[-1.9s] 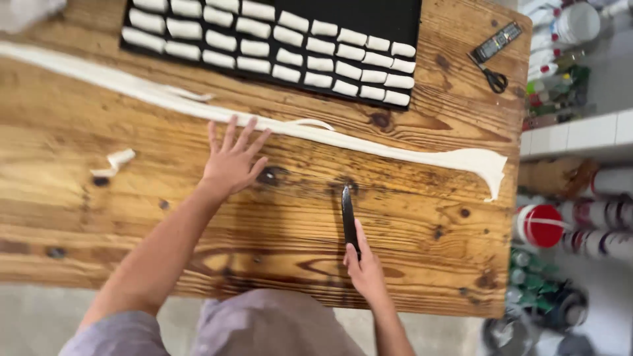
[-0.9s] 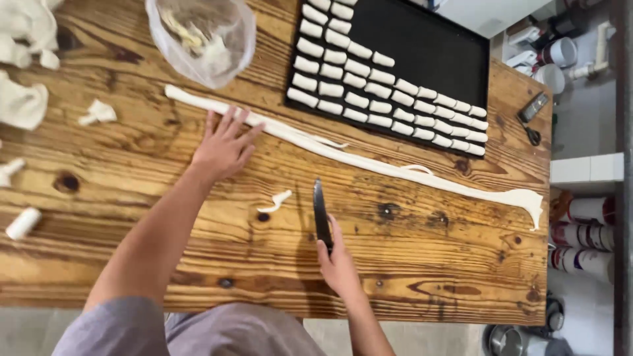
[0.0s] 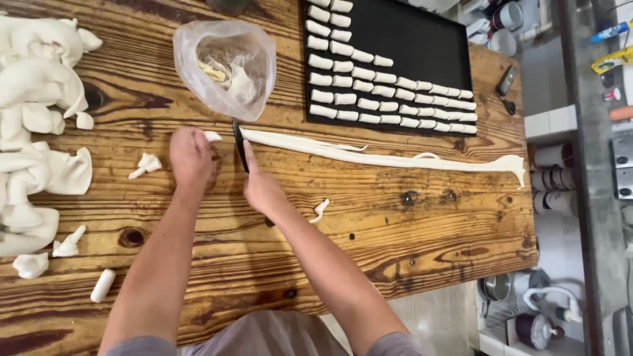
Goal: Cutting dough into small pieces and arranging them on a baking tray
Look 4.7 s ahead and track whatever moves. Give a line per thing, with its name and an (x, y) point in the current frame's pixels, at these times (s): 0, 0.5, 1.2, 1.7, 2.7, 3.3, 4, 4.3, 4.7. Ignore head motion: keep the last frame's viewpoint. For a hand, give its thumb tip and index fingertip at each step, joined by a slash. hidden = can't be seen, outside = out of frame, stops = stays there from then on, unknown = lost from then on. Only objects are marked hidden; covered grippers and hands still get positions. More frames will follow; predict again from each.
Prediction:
black-handled kitchen knife: (244, 161) (329, 238) (357, 254) (353, 255) (426, 285) (460, 237) (460, 226) (447, 255) (329, 223)
dough rope end offcut: (211, 136) (281, 163) (257, 124) (84, 202) hidden hidden hidden hidden hidden
long thin dough trimming: (343, 147) (343, 147) (270, 110) (83, 173) hidden hidden (94, 220) stops
short curved dough trimming: (425, 155) (425, 155) (425, 155) (425, 155) (425, 155) (432, 151) (280, 162) (160, 170) (137, 196)
left hand: (203, 135)/(202, 140) (290, 160)/(298, 147) (267, 102)/(273, 109) (103, 197)/(98, 186) (356, 176)/(358, 161) (430, 158)/(426, 157) (291, 180)/(270, 170) (183, 179)/(164, 170) (263, 173)/(255, 145)
right hand: (248, 183)/(247, 148) (319, 251)/(328, 235) (347, 257)/(348, 259) (346, 256)/(346, 258) (419, 286)/(418, 287) (456, 239)/(454, 241) (449, 235)/(451, 237) (432, 259)/(444, 255) (323, 233)/(330, 199)

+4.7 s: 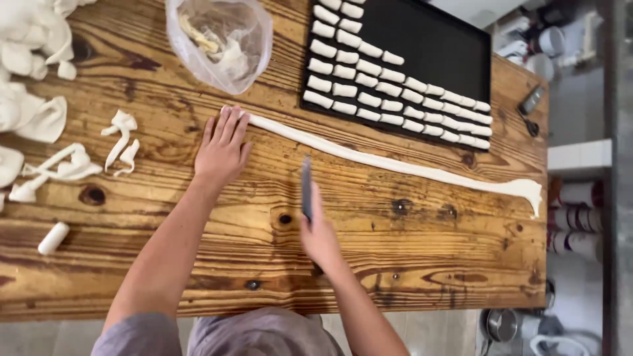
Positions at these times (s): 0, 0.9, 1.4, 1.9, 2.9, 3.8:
black-handled kitchen knife: (308, 206) (288, 156) (329, 169) (381, 173) (445, 187) (502, 220)
left hand: (251, 147)/(247, 116) (244, 142)/(246, 117) (245, 146)/(249, 120) (290, 184)/(288, 164) (320, 217)/(308, 199) (448, 209)/(454, 186)
right hand: (299, 215)/(314, 181) (280, 181)/(292, 143) (326, 195)/(337, 157) (372, 207)/(383, 166) (436, 220)/(446, 181) (500, 238)/(501, 212)

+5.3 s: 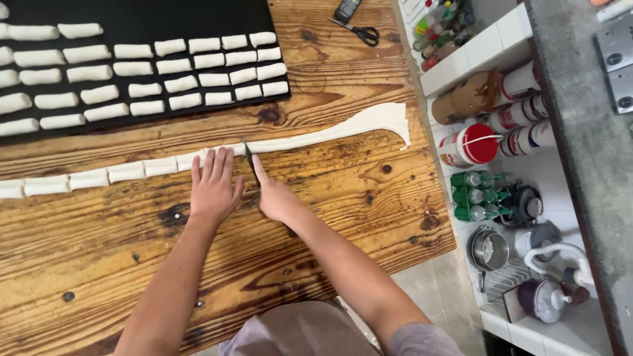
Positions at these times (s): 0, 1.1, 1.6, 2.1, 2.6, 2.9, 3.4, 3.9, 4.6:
black-handled kitchen knife: (252, 166) (314, 153) (340, 134) (338, 193) (314, 215) stops
small dough piece: outside outside outside outside outside outside outside (5, 280) hidden
left hand: (243, 177)/(231, 149) (307, 161)/(301, 132) (332, 152)/(331, 125) (290, 202)/(289, 179) outside outside outside outside outside
right hand: (264, 198)/(253, 159) (327, 176)/(322, 140) (350, 163)/(346, 126) (343, 211)/(342, 191) (219, 233)/(218, 213) outside outside outside outside

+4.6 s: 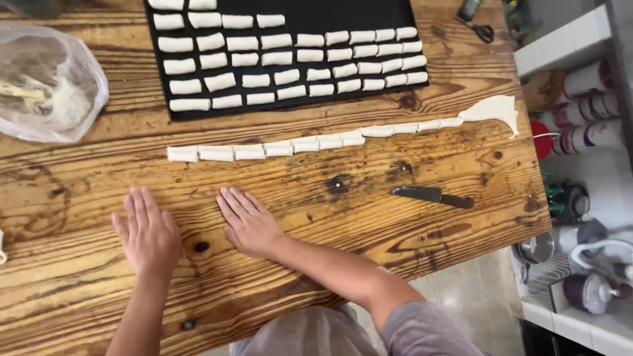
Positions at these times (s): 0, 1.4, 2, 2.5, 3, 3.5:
small dough piece: hidden (319, 20) (331, 12) stops
small dough piece: (216, 153) (216, 153) (216, 153) (209, 181) (267, 199) (322, 215)
small dough piece: (249, 151) (249, 151) (249, 151) (237, 149) (245, 181) (253, 214)
right hand: (222, 226)/(218, 197) (327, 21)/(342, 17) (238, 176)/(233, 144) (219, 182)/(213, 176) (190, 301)/(177, 297) (314, 217)/(324, 189)

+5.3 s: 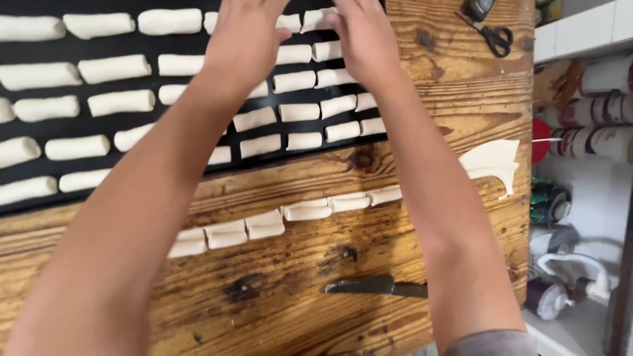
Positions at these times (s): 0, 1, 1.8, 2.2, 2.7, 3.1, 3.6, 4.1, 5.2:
small dough piece: hidden (131, 318) (108, 338) (94, 351) (108, 341) (118, 333) (132, 324) hidden hidden
small dough piece: hidden (118, 235) (227, 228) (291, 224) (365, 5) (369, 10) (371, 16) stops
small dough piece: (187, 242) (187, 242) (187, 242) (187, 242) (187, 242) (187, 242) (188, 234) outside outside
left hand: (280, 40)/(285, 7) (136, 333)/(120, 321) outside (111, 344)/(105, 335) unknown
right hand: (334, 19)/(331, 0) (116, 263)/(118, 248) (137, 353)/(138, 303) (293, 237)/(270, 232) (367, 12)/outside (377, 13)/outside (171, 298)/(182, 242) outside outside

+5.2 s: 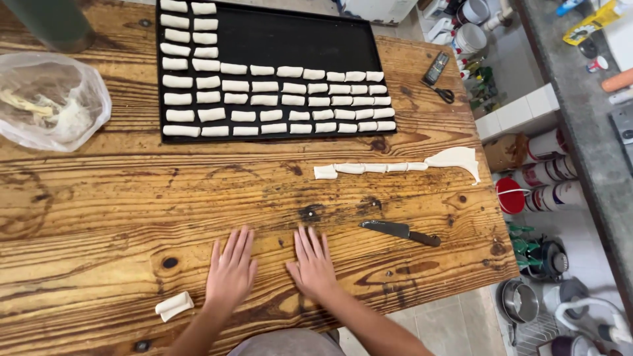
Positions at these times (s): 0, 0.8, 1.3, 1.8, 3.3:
small dough piece: hidden (228, 157) (236, 55) hidden hidden
small dough piece: (174, 306) hidden hidden hidden (166, 285)
small dough piece: hidden (316, 158) (256, 52) (260, 65) hidden
small dough piece: (325, 172) (325, 172) (325, 172) (325, 172) (294, 242)
left hand: (259, 260)/(251, 232) (231, 157)/(238, 165) (225, 60)/(234, 53) (231, 77)/(227, 70) (167, 317)/(170, 298)
right hand: (283, 260)/(295, 231) (314, 162)/(311, 155) (262, 60)/(256, 53) unknown

